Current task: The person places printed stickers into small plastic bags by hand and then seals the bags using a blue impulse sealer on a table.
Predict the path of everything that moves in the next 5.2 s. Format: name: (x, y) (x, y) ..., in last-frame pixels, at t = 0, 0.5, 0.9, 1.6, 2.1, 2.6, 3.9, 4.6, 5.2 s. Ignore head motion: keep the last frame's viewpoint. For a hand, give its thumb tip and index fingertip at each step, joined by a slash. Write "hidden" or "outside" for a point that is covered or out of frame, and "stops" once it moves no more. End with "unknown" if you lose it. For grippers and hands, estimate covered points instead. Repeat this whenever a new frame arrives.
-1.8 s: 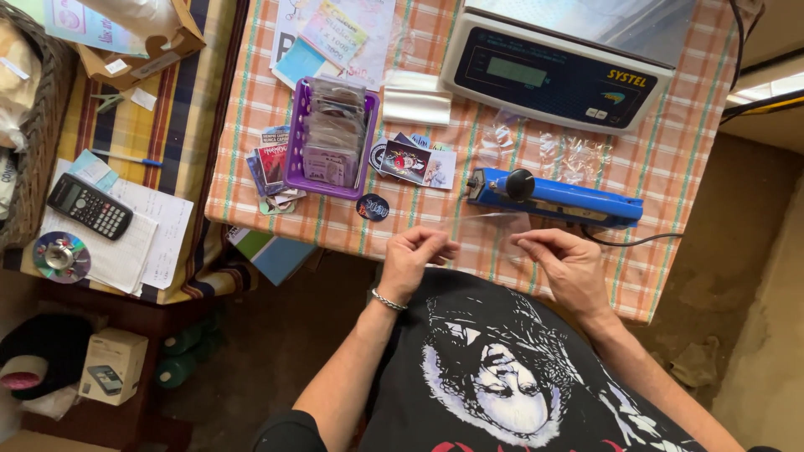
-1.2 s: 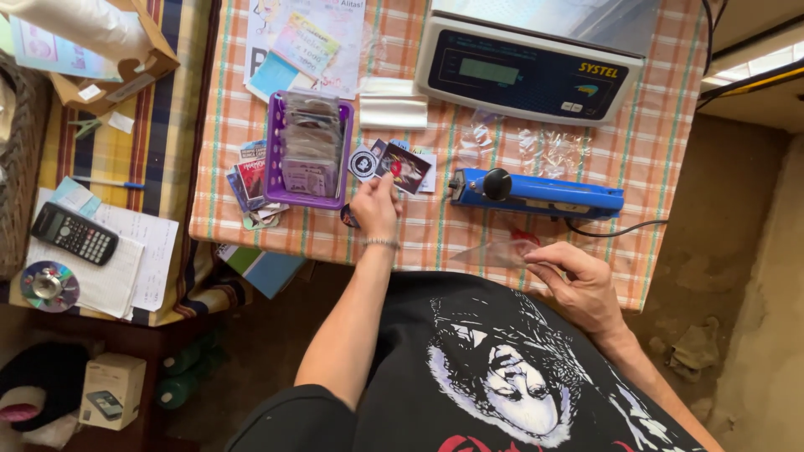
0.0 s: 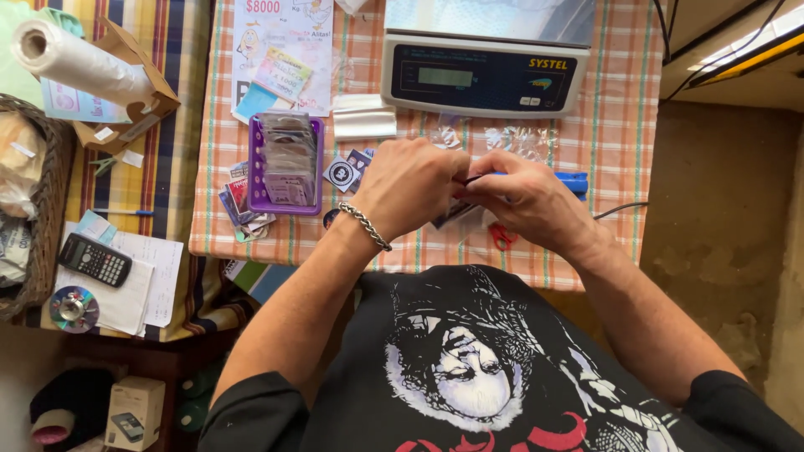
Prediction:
small clear plastic bag: (462, 218) (465, 235) (463, 228) (454, 230) (456, 237) (444, 219) (540, 248) (563, 264) (565, 289)
rectangular dark sticker with red and white figure: (457, 208) (461, 237) (460, 232) (448, 238) (450, 235) (430, 222) (523, 278) (535, 294) (543, 309)
left hand: (452, 182)/(452, 181) (434, 213)/(450, 224) (456, 253)/(450, 241) (442, 245)/(442, 249) (438, 188)/(445, 182) (437, 232)/(435, 231) (516, 268)/(513, 272) (527, 287)/(527, 290) (537, 304)/(531, 304)
right hand: (468, 195)/(462, 197) (468, 209)/(463, 206) (470, 222)/(467, 223) (457, 223)/(454, 223) (472, 216)/(470, 213) (505, 206)/(511, 179) (541, 294)/(546, 290) (557, 316)/(557, 312) (560, 289)/(560, 276)

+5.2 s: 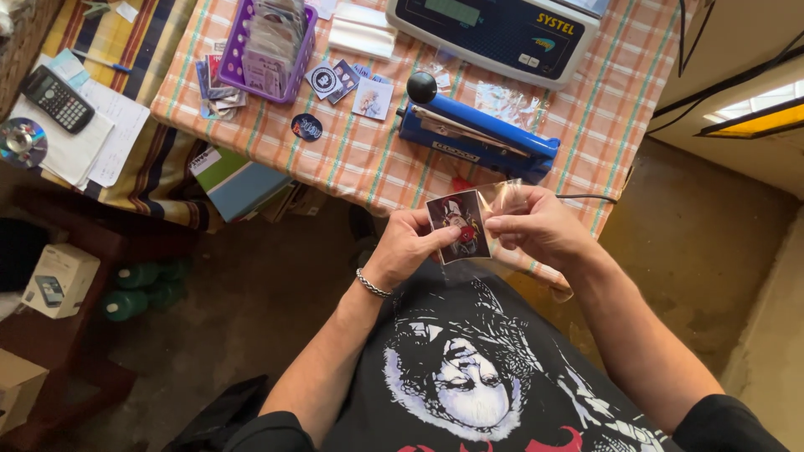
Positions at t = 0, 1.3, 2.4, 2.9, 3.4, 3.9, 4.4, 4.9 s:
small clear plastic bag: (492, 226) (385, 163) (350, 176) (306, 134) (304, 121) (316, 126) (315, 139) (213, 114)
rectangular dark sticker with red and white figure: (459, 226) (382, 174) (341, 160) (292, 112) (292, 105) (301, 117) (310, 146) (358, 66)
left hand: (460, 233)/(455, 233) (375, 174)/(371, 187) (325, 138)/(321, 140) (280, 94)/(273, 101) (278, 84)/(273, 91) (286, 97)/(279, 102) (290, 109)/(286, 116) (203, 113)/(208, 124)
right hand: (487, 226)/(492, 214) (405, 135)/(410, 102) (375, 174)/(383, 165) (341, 143)/(340, 144) (322, 145)/(325, 146) (349, 144)/(343, 145) (334, 160)/(328, 157) (332, 97)/(354, 86)

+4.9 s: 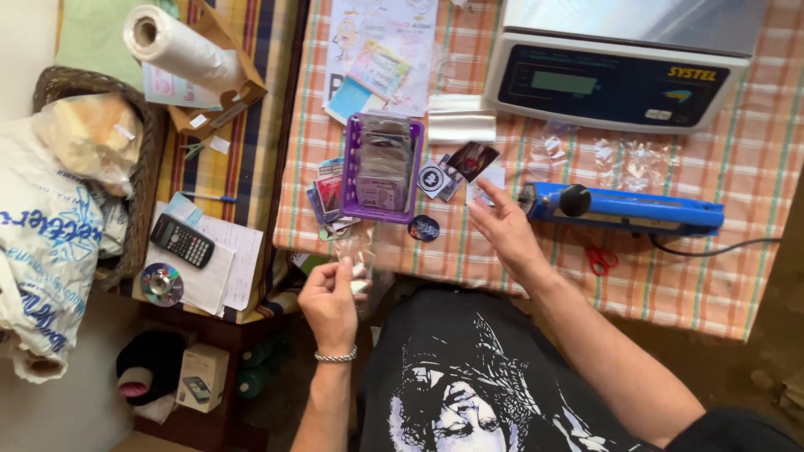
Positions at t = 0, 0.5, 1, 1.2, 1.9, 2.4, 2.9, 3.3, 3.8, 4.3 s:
small clear plastic bag: (356, 254) (454, 261) (463, 254) (447, 255) stops
round navy sticker with white lettering: (423, 229) (423, 229) (423, 229) (422, 227) (393, 257) (442, 263) (474, 261) (477, 260) (470, 268) (471, 266)
round black sticker with red lettering: hidden hidden hidden hidden hidden hidden (453, 263) (409, 228) stops
left hand: (350, 259)/(354, 266) (427, 245)/(434, 250) (425, 247)/(417, 242) (431, 239)/(409, 233) (388, 258)/(384, 256) (437, 260)/(431, 252) (451, 264)/(446, 255) (410, 244)/(403, 240) (461, 269)/(463, 275) (460, 262)/(461, 269)
right hand: (468, 211)/(476, 184) (483, 263)/(477, 247) (492, 243)/(488, 234) (488, 243)/(488, 232) (468, 230)/(460, 233) (454, 261)/(449, 248) (482, 264)/(484, 254) (486, 263)/(491, 253) (481, 263)/(476, 264) (480, 268)/(479, 271)

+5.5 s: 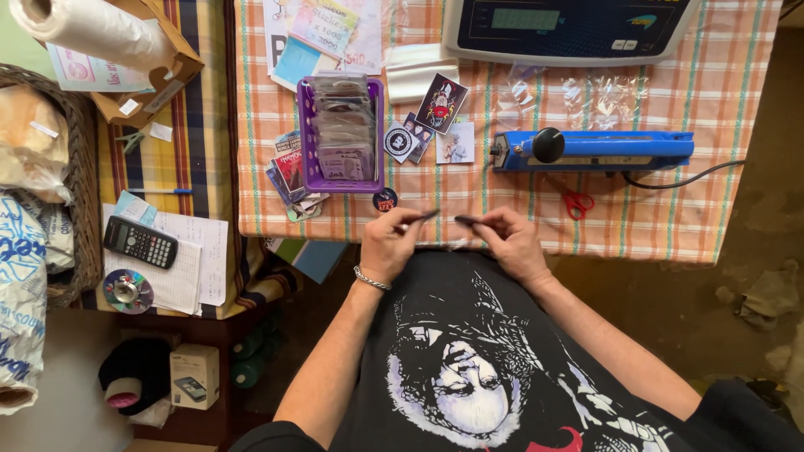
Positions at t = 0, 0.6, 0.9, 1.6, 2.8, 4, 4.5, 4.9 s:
small clear plastic bag: (421, 222) (421, 222) (421, 222) (429, 212) (472, 207) (471, 211) (463, 203) (481, 218)
round navy sticker with white lettering: (427, 216) (403, 222) (396, 221) (399, 216) (455, 222) (438, 197) (419, 176) (454, 179)
round dark purple sticker: (467, 221) hidden hidden hidden (486, 222) stops
left hand: (419, 221)/(421, 217) (396, 221)/(394, 215) (389, 224)/(386, 208) (391, 214)/(392, 208) (455, 220)/(451, 226) (436, 198)/(435, 194) (422, 179)/(414, 178) (473, 176)/(476, 191)
right hand: (474, 227)/(477, 220) (444, 214)/(443, 195) (437, 197)/(440, 173) (447, 195)/(444, 190) (505, 190)/(502, 189) (509, 210)/(516, 190) (499, 206)/(495, 206) (494, 204)/(495, 205)

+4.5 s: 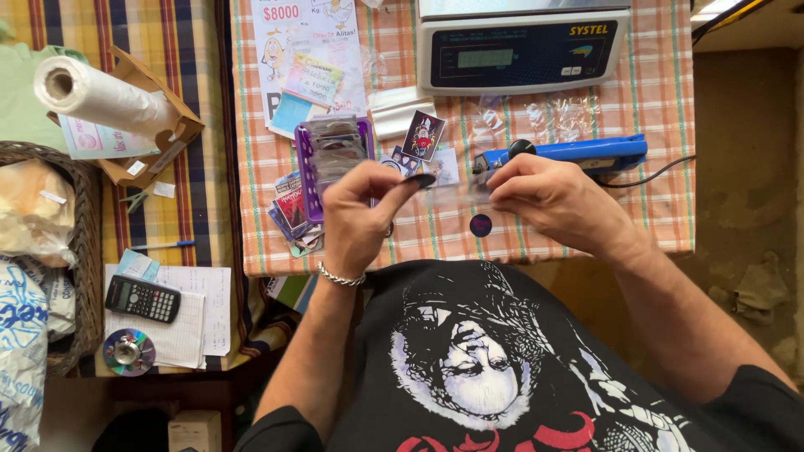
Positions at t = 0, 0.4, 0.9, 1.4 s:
small clear plastic bag: (462, 195) (479, 200) (479, 187) (568, 205)
round navy sticker with white lettering: (421, 181) (451, 181) (486, 181) (579, 204)
left hand: (423, 184)/(416, 183) (467, 177)/(472, 188) (455, 186)/(476, 170) (482, 231)/(477, 219)
right hand: (493, 203)/(490, 203) (489, 200)/(490, 201) (500, 191)/(506, 188) (590, 227)/(592, 225)

